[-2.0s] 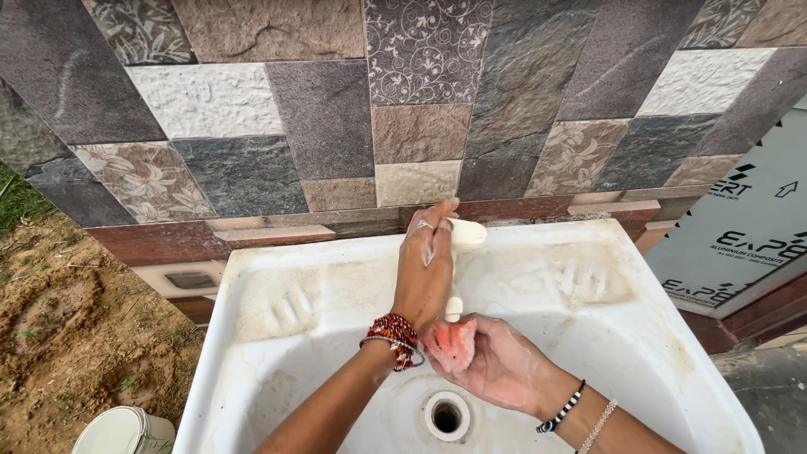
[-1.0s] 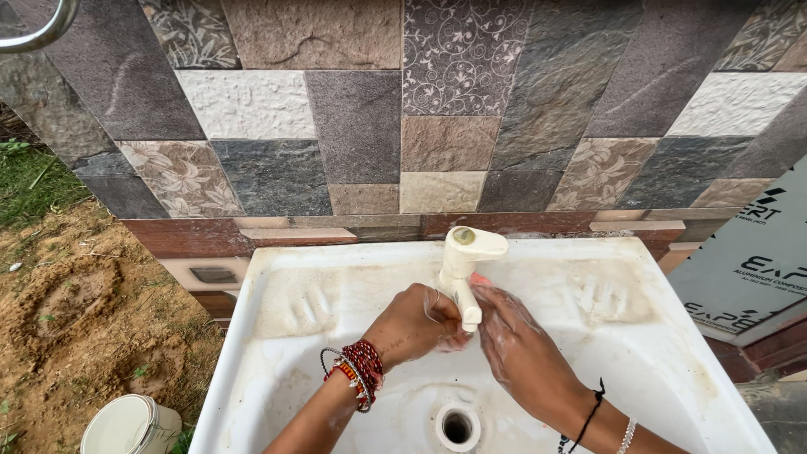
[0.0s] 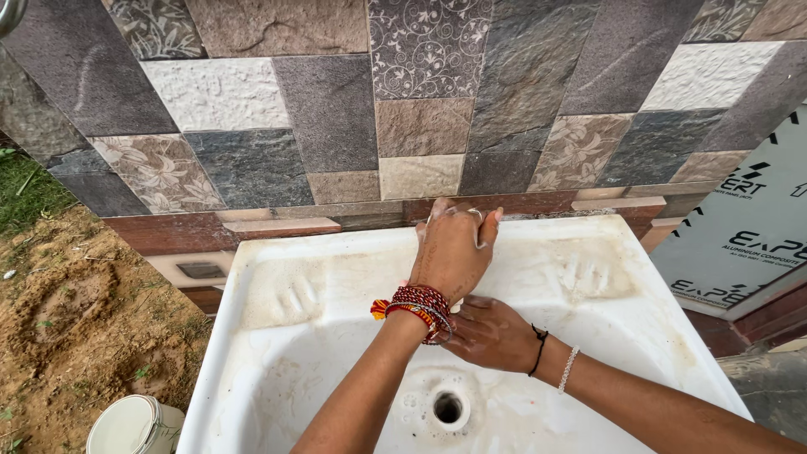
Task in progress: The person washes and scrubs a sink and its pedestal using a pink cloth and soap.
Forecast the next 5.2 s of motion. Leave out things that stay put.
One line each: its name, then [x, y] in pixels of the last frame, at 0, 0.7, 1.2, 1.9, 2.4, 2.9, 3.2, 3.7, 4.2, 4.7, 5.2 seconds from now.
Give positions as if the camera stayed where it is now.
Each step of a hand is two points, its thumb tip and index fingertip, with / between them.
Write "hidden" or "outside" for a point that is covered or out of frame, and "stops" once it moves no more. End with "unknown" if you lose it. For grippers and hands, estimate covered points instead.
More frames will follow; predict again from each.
pink cloth: hidden hidden [479, 398] [429, 377] [427, 404] [426, 430] [425, 445] outside outside hidden hidden
cream plastic tap handle: [473, 224] [443, 231] stops
left hand: [501, 222]/[481, 244] [404, 277]/[400, 245] [426, 374]/[426, 375] [416, 376]/[413, 367] [428, 384]/[422, 367] [403, 399]/[406, 387] [422, 428]/[423, 418] outside outside outside/[403, 429] [399, 428]/[390, 404]
right hand: [444, 345]/[426, 331] [439, 446]/[399, 435] [498, 410]/[480, 400] [442, 370]/[440, 363] [451, 382]/[451, 380] [451, 385]/[451, 385] [447, 392]/[449, 381] [461, 391]/[467, 386] [466, 390]/[469, 384] stops

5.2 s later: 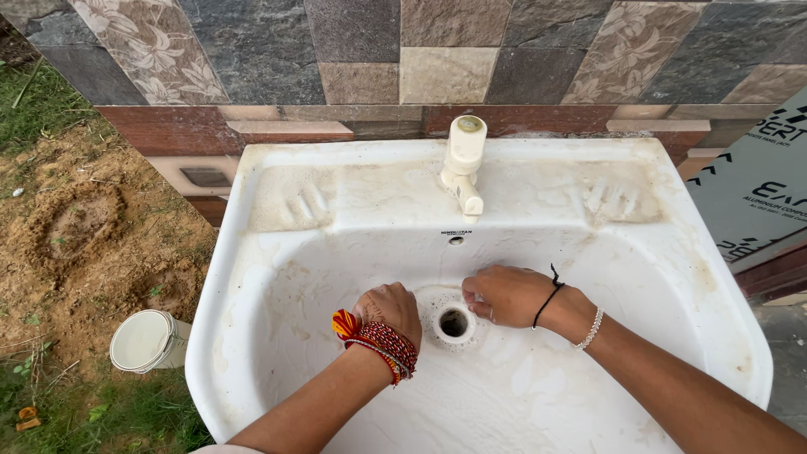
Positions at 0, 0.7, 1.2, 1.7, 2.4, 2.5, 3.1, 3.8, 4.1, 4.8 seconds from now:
pink cloth: hidden hidden hidden [471, 307] [477, 365] [478, 374] [475, 264] [488, 213] [461, 223] [456, 209]
left hand: [403, 343]/[395, 321] [417, 348]/[411, 336] [471, 395]/[466, 377] [447, 305]/[451, 296] [429, 353]/[433, 339] [459, 360]/[464, 348] [469, 255]/[481, 252] [439, 227]/[443, 194] [465, 236]/[447, 190] [442, 239]/[440, 180]
right hand: [478, 310]/[482, 306] [516, 294]/[518, 301] [501, 301]/[507, 305] [503, 303]/[507, 306] [504, 307]/[505, 310] [504, 308]/[505, 311] [492, 192]/[489, 177] [488, 202]/[486, 170] [476, 213]/[480, 176] [453, 226]/[482, 175]

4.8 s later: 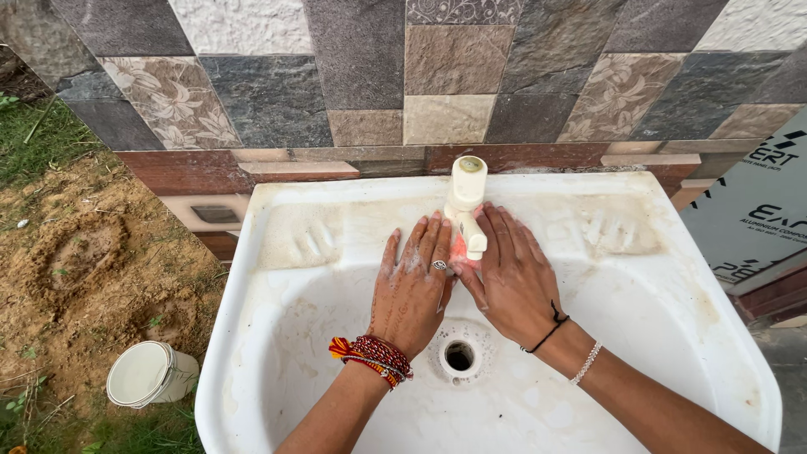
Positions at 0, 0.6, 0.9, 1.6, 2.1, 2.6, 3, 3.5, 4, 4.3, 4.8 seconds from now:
pink cloth: [460, 251] [462, 260] [456, 261] [444, 259] [438, 322] [461, 409] [415, 363] [409, 396] [487, 318] [459, 349] [397, 420]
left hand: [448, 279]/[444, 223] [447, 281]/[432, 219] [450, 295]/[438, 220] [419, 298]/[428, 217] [421, 293]/[437, 221] [438, 298]/[445, 224] [444, 297]/[444, 224] [442, 296]/[447, 224] [445, 293]/[448, 226] [452, 302]/[472, 272] [430, 343]/[422, 339]
right hand: [458, 267]/[485, 219] [475, 275]/[479, 242] [457, 279]/[473, 245] [464, 306]/[433, 285] [462, 333]/[439, 312] [486, 398]/[478, 404] [430, 357]/[417, 353] [436, 397]/[430, 395] [467, 347]/[465, 343] [465, 340]/[459, 337] [425, 429]/[419, 428]

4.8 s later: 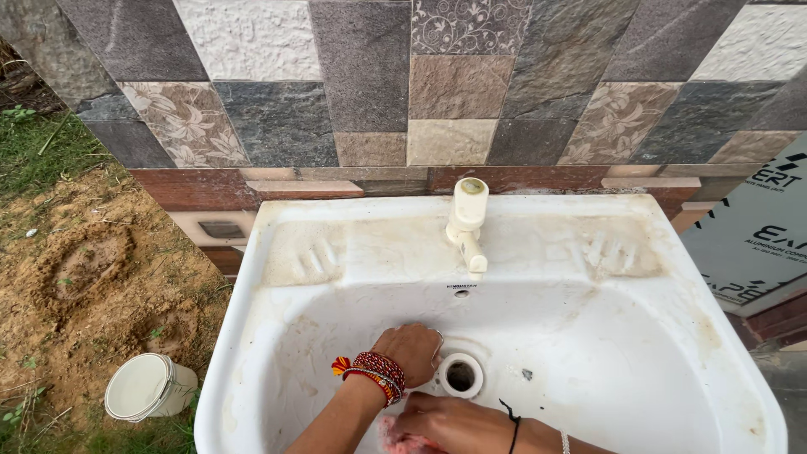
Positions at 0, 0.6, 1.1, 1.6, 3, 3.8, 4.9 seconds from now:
pink cloth: [401, 438] [391, 428] [521, 404] [373, 439] [472, 366] [465, 350] [444, 368]
left hand: [435, 359]/[428, 355] [419, 352]/[413, 355] [400, 360]/[399, 357] [400, 349]/[401, 350] [426, 362]/[421, 355] [408, 350]/[412, 352] [475, 303]/[462, 336]
right hand: [430, 447]/[423, 446] [427, 439]/[417, 436] [508, 393]/[515, 396] outside/[401, 452] [483, 362]/[477, 365] [476, 352]/[482, 355] [451, 363]/[446, 362]

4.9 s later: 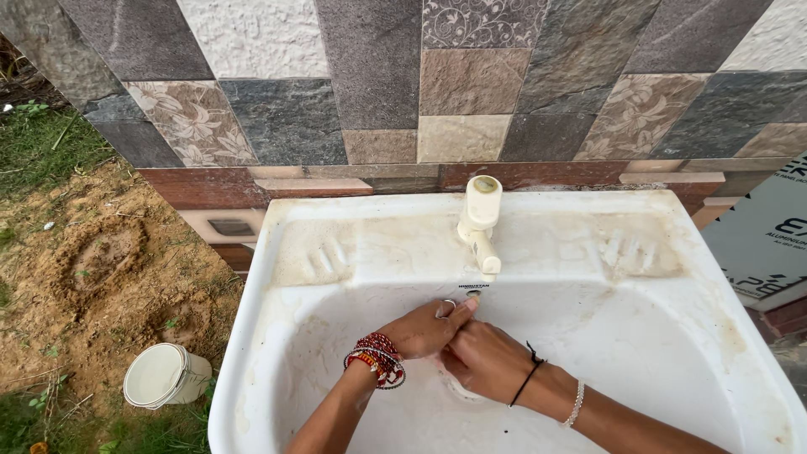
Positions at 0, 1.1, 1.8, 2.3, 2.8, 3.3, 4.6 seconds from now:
pink cloth: [445, 368] [478, 249] [491, 257] [490, 253] [497, 245] hidden [503, 244]
left hand: [476, 303]/[463, 335] [483, 252]/[483, 249] [475, 254]/[482, 244] [471, 243]/[476, 237] [470, 235]/[459, 207] [475, 187]/[486, 170] [501, 248]/[462, 227]
right hand: [452, 363]/[447, 362] [507, 258]/[489, 235] [497, 249]/[484, 236] [495, 253]/[490, 235] [506, 241]/[501, 230] [502, 206]/[486, 197] [503, 261]/[505, 246]

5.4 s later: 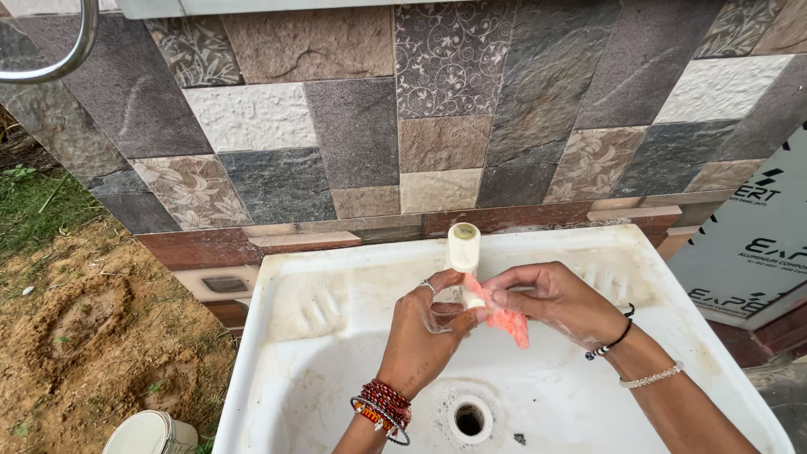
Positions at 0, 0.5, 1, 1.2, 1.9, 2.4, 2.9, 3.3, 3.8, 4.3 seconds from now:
pink cloth: [502, 315] [493, 296] [484, 305] [493, 286] [505, 306] [514, 321] [486, 324] [506, 308] [522, 285] [491, 249]
left hand: [488, 317]/[468, 281] [468, 299]/[467, 287] [454, 297]/[462, 290] [448, 306]/[447, 290] [466, 317]/[441, 272] [467, 343]/[439, 271] [469, 337]/[439, 270] [463, 326]/[449, 301] [451, 314]/[442, 297] [477, 326]/[440, 275]
right hand: [499, 297]/[483, 297] [488, 300]/[476, 298] [468, 316]/[475, 306] [484, 286]/[488, 284] [492, 304]/[481, 274] [494, 309]/[487, 299] [481, 321]/[480, 312] [498, 292]/[500, 293] [511, 291]/[516, 276] [486, 269]/[479, 256]

